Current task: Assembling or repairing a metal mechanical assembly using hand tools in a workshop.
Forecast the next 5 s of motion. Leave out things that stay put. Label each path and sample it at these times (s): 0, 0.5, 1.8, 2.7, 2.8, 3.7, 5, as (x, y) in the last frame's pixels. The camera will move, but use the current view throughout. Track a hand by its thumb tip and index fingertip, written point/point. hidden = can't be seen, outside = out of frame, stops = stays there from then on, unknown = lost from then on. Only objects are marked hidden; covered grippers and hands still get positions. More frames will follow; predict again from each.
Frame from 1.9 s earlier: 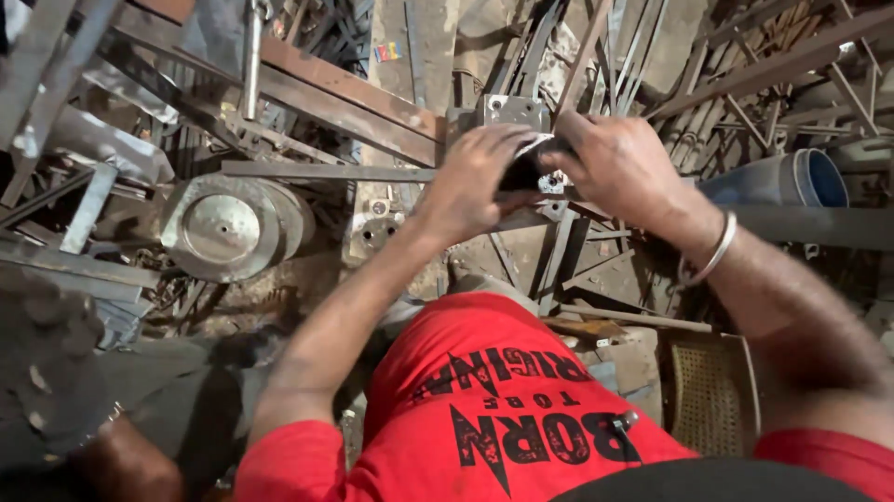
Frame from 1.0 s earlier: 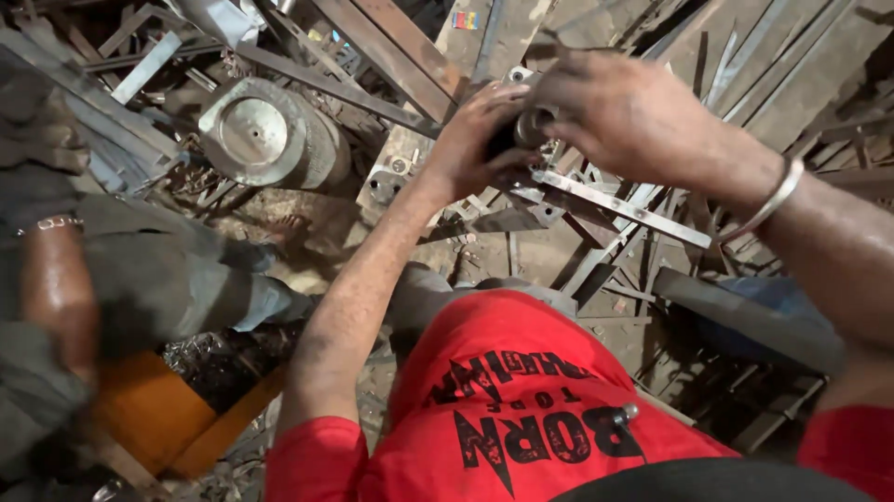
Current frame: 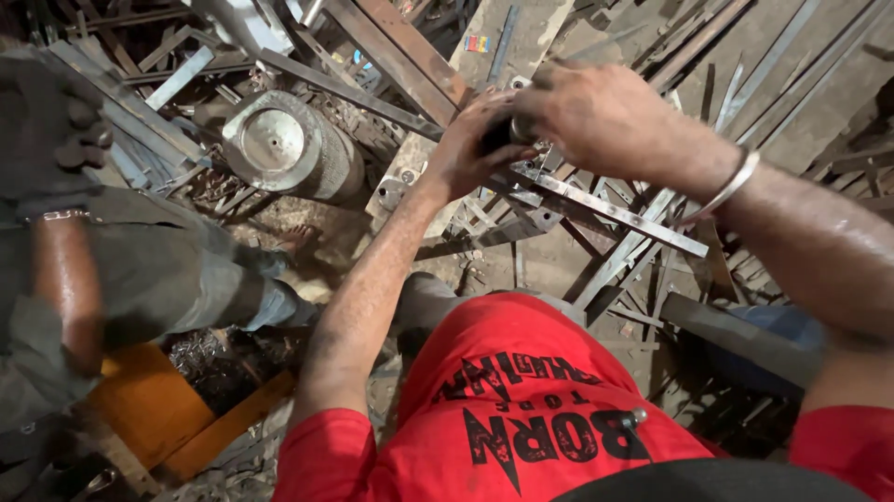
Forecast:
dark steel cylinder with bolt head: (511, 131) (514, 131) (423, 177) (435, 210) (473, 206) (668, 170) (774, 145)
short dark metal bar tool: (562, 63) hidden (596, 112) (629, 381) (637, 405) (744, 202) hidden
left hand: (532, 158)/(526, 102) (532, 156)/(525, 106) (444, 199)/(424, 153) (449, 240)/(444, 184) (486, 231)/(480, 173) (707, 185)/(634, 140) (806, 132)/(760, 119)
right hand: (544, 126)/(539, 118) (548, 134)/(530, 107) (572, 146)/(588, 104) (611, 381)/(621, 377) (620, 402)/(631, 398) (745, 208)/(728, 200) (643, 103)/(654, 78)

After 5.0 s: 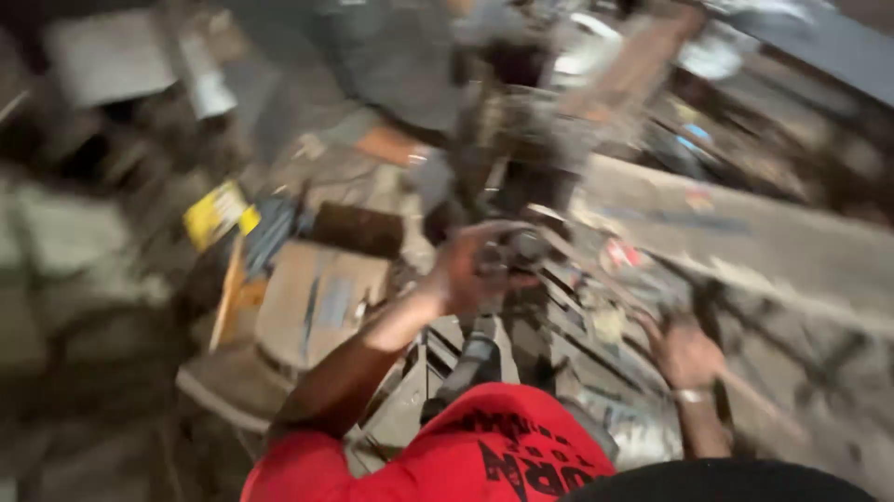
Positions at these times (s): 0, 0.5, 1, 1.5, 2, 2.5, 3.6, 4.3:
dark steel cylinder with bolt head: (514, 251) (150, 259) (337, 280) (535, 302) (605, 318) (577, 300) (547, 311) (481, 271)
left hand: (531, 285)/(535, 234) (172, 248)/(162, 246) unknown

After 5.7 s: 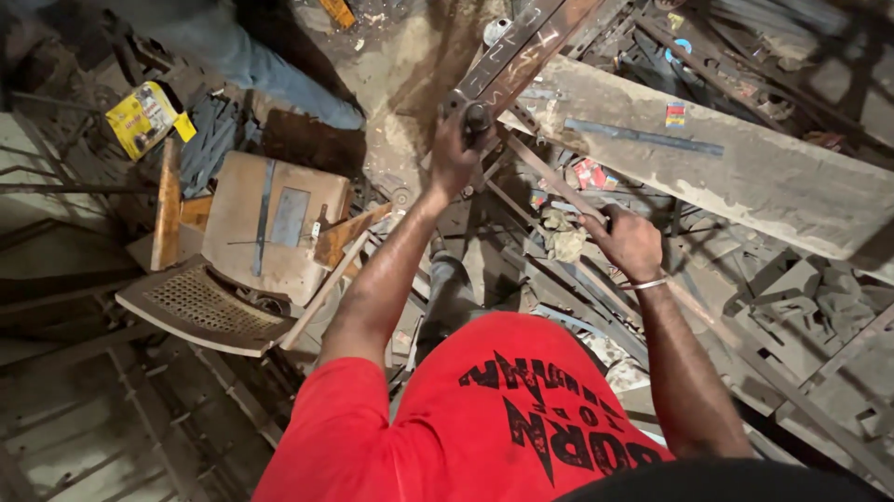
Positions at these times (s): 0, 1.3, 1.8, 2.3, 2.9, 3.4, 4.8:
left hand: (494, 128)/(479, 106) (486, 125)/(479, 94) (483, 117)/(474, 102) (487, 110)/(482, 98) (486, 116)/(484, 99) (489, 122)/(484, 100) (483, 117)/(473, 105)
right hand: (580, 220)/(605, 218) (581, 223)/(606, 225) (580, 221)/(604, 223) (584, 221)/(604, 211) (585, 216)/(608, 211) (584, 215)/(608, 211) (587, 225)/(622, 190)

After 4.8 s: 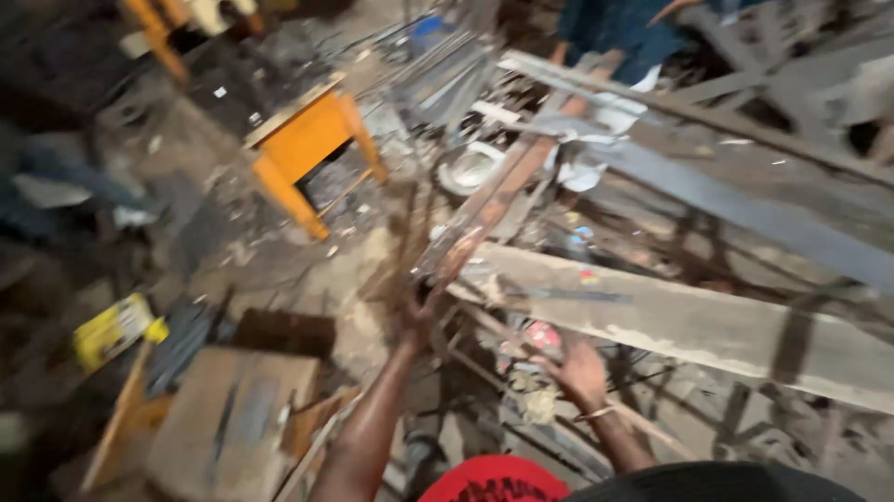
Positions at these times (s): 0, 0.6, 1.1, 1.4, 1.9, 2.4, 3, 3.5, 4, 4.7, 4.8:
short dark metal bar tool: hidden (562, 324) (410, 241) (456, 281) (497, 309) stops
right hand: (533, 359)/(553, 327) (536, 340)/(553, 312) (400, 282)/(395, 216) (439, 293)/(443, 264) (482, 311)/(492, 305) stops

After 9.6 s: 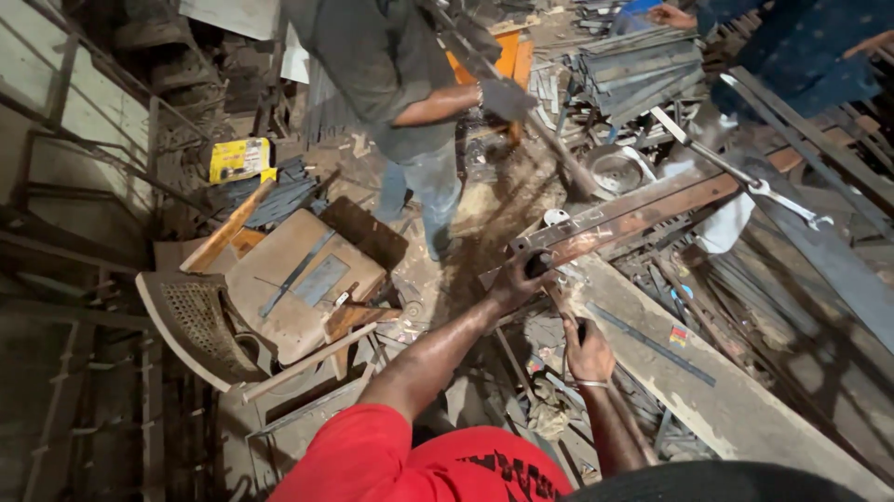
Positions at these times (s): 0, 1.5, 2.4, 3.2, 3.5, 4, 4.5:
dark steel cylinder with bolt head: (538, 265) (538, 266) (539, 267) (539, 270) (540, 275) (586, 227) (591, 332)
short dark metal bar tool: (581, 332) (583, 334) (590, 331) (616, 344) (561, 330) (467, 307) (472, 318)
left hand: (555, 276)/(545, 252) (555, 277)/(547, 256) (555, 277)/(548, 255) (534, 295)/(519, 264) (538, 303)/(521, 265) (481, 312)/(480, 301) (484, 323)/(484, 313)
right hand: (567, 323)/(579, 321) (567, 325)/(579, 323) (574, 322)/(586, 323) (589, 339)/(614, 329) (542, 271)/(570, 242) (559, 231)/(583, 225) (566, 330)/(586, 333)

